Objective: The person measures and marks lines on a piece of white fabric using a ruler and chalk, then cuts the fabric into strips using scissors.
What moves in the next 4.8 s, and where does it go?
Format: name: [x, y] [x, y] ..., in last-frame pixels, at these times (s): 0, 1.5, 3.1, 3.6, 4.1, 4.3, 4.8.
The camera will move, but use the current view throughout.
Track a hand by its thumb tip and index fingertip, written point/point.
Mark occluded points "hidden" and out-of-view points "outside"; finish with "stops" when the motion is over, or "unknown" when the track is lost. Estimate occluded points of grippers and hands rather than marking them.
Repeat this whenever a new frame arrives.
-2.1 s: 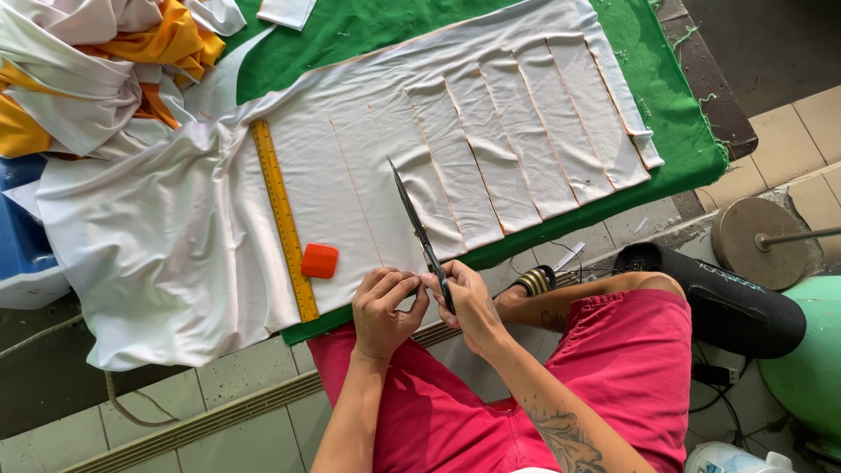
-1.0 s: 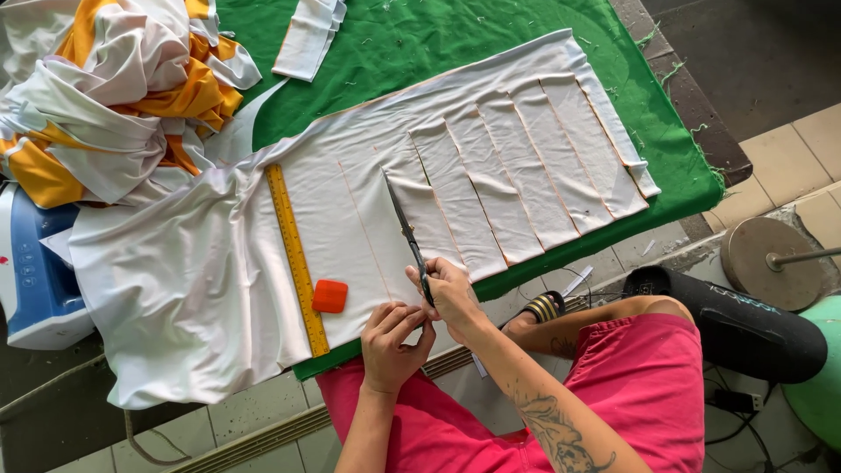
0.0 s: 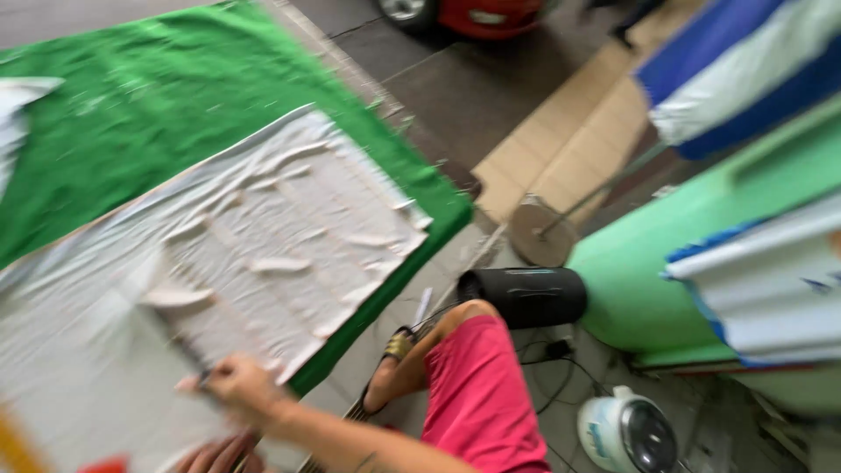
black tailor's scissors: [188, 349] [164, 339] hidden hidden outside outside outside
left hand: [238, 445]/[246, 433] [239, 449]/[243, 449] [278, 439]/[270, 430] outside/[225, 470] outside [227, 465]/[221, 458] [223, 466]/[210, 461]
right hand: [176, 385]/[216, 398] [168, 372]/[203, 373] unknown

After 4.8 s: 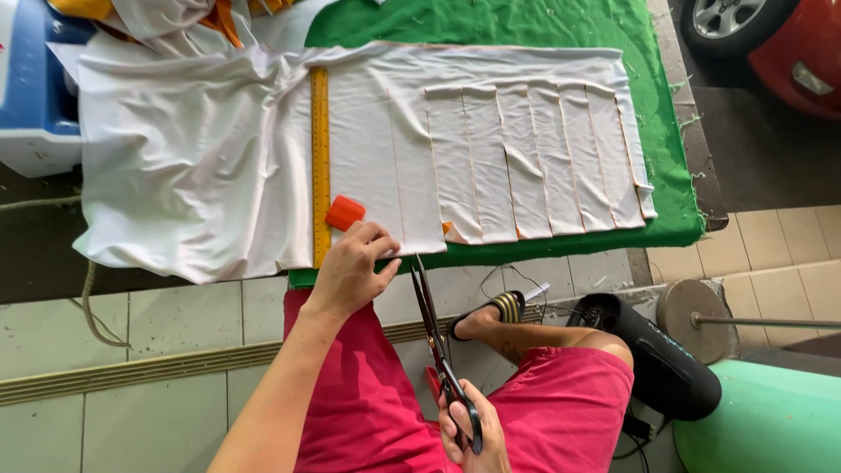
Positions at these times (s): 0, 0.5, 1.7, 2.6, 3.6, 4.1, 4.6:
black tailor's scissors: [438, 352] [429, 345] [399, 268] [405, 248] [396, 198] [394, 172] [394, 159]
right hand: [452, 401]/[443, 404] [441, 395]/[436, 398] [390, 323]/[392, 326] [397, 283]/[400, 293] [390, 228]/[397, 243] [393, 198]/[396, 216] [395, 180]/[395, 201]

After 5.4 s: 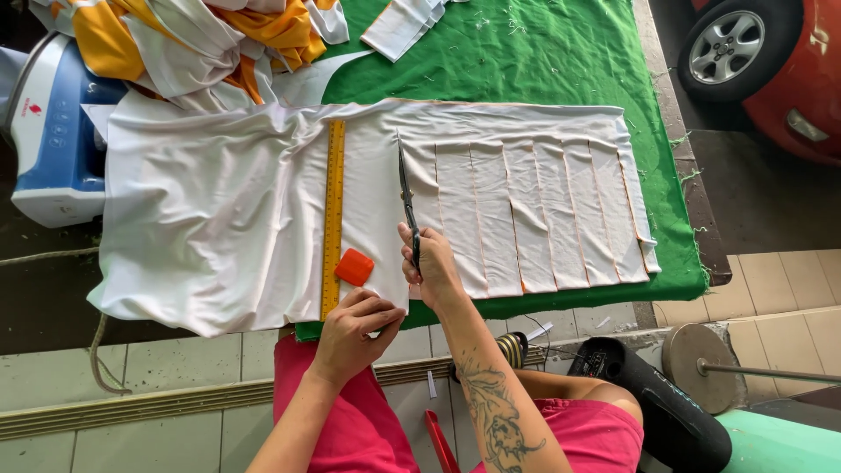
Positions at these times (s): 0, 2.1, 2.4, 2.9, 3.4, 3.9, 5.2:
black tailor's scissors: [407, 204] [688, 346] [691, 352] [686, 336] [721, 312] [714, 330] [694, 324]
left hand: [400, 316]/[408, 316] outside [541, 424]/[530, 412] [477, 297]/[455, 275] [366, 194]/[343, 171] [504, 196]/[509, 173] [609, 254]/[607, 233]
right hand: [399, 221]/[407, 237] [671, 395]/[662, 377] [653, 383]/[666, 384] [641, 367]/[652, 373] [678, 342]/[682, 348] [673, 351]/[678, 361] [672, 347]/[670, 350]

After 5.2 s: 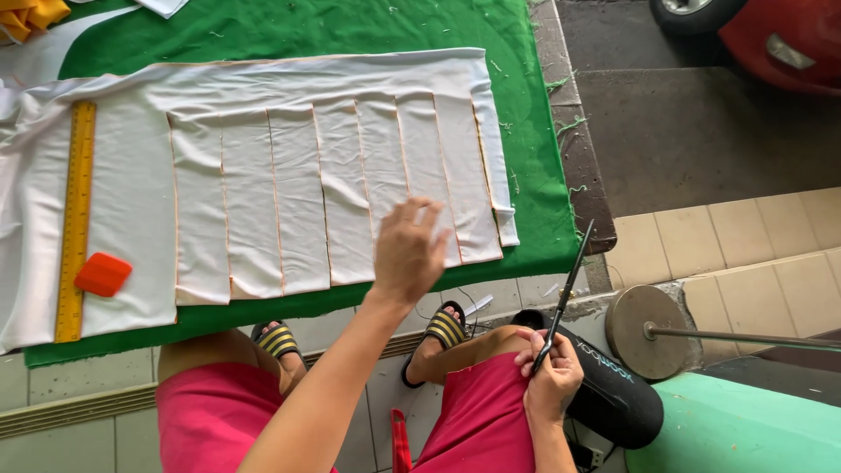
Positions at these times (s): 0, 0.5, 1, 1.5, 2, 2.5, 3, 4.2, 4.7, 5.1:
black tailor's scissors: [561, 305] [562, 301] [563, 300] [564, 297] [552, 299] [556, 301] [612, 167] [578, 114] [580, 113] [580, 82]
left hand: [448, 231]/[441, 206] [455, 246]/[452, 259] [470, 254]/[470, 238] [215, 266]/[196, 246] [300, 237]/[216, 217] [460, 269]/[461, 245] [497, 209]/[487, 181] [481, 191]/[482, 166] [425, 181]/[429, 174] [504, 130]/[492, 125]
right hand: [535, 333]/[535, 336] [535, 333]/[533, 337] [536, 334]/[534, 338] [533, 329]/[537, 335] [526, 329]/[531, 334] [530, 330]/[532, 335] [643, 201]/[632, 208] [636, 128]/[607, 121] [643, 123]/[621, 128] [631, 77]/[618, 88]

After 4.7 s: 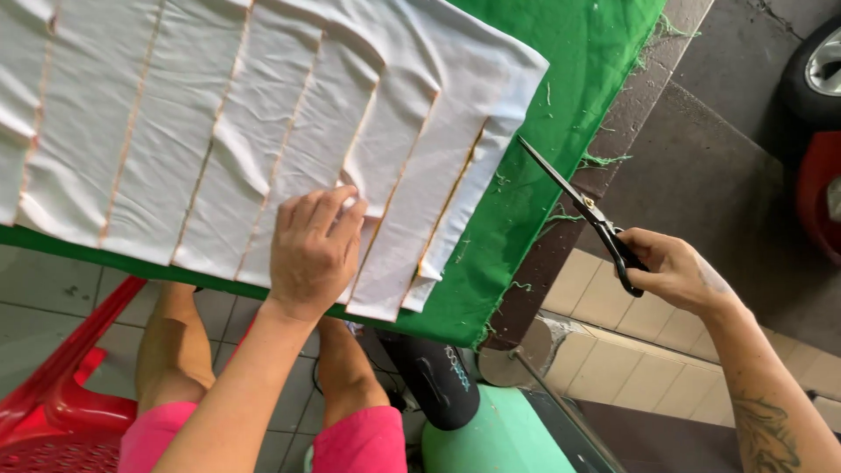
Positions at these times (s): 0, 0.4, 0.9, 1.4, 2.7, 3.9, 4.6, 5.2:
black tailor's scissors: [590, 212] [617, 185] [618, 173] [564, 157] [490, 115] [396, 47] [326, 11] outside
left hand: [354, 209]/[362, 206] [495, 188]/[484, 178] [481, 172]/[475, 177] [479, 175]/[473, 179] [469, 182]/[471, 183] [466, 183]/[472, 178] [473, 188]/[477, 182] [474, 188]/[478, 184]
right hand: [630, 274]/[609, 262] [660, 234]/[644, 221] [661, 222]/[655, 207] [603, 206]/[607, 189] [523, 170]/[540, 159] [448, 90]/[454, 92] [375, 46]/[392, 61] [313, 22]/[348, 36]

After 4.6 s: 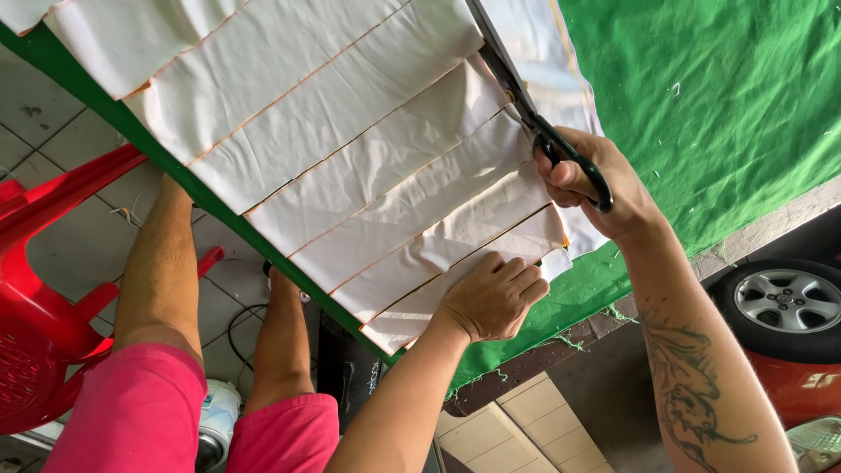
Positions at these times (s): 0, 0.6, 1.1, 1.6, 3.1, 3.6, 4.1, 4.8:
black tailor's scissors: [523, 105] [495, 56] outside outside [575, 370] hidden hidden [387, 429]
white and yellow fabric strips: [335, 151] [335, 151] [335, 151] [335, 151] [367, 155] [419, 182] [407, 190] [218, 242]
left hand: [526, 293]/[534, 292] [528, 294]/[533, 293] [529, 295]/[534, 294] [527, 297]/[535, 292] [355, 159]/[218, 22] [421, 279]/[405, 205] [427, 289]/[388, 202] [185, 298]/[206, 247]
right hand: [552, 169]/[540, 169] [516, 116]/[523, 131] [499, 58]/[507, 86] [473, 38]/[498, 60] [528, 416]/[532, 429] unknown

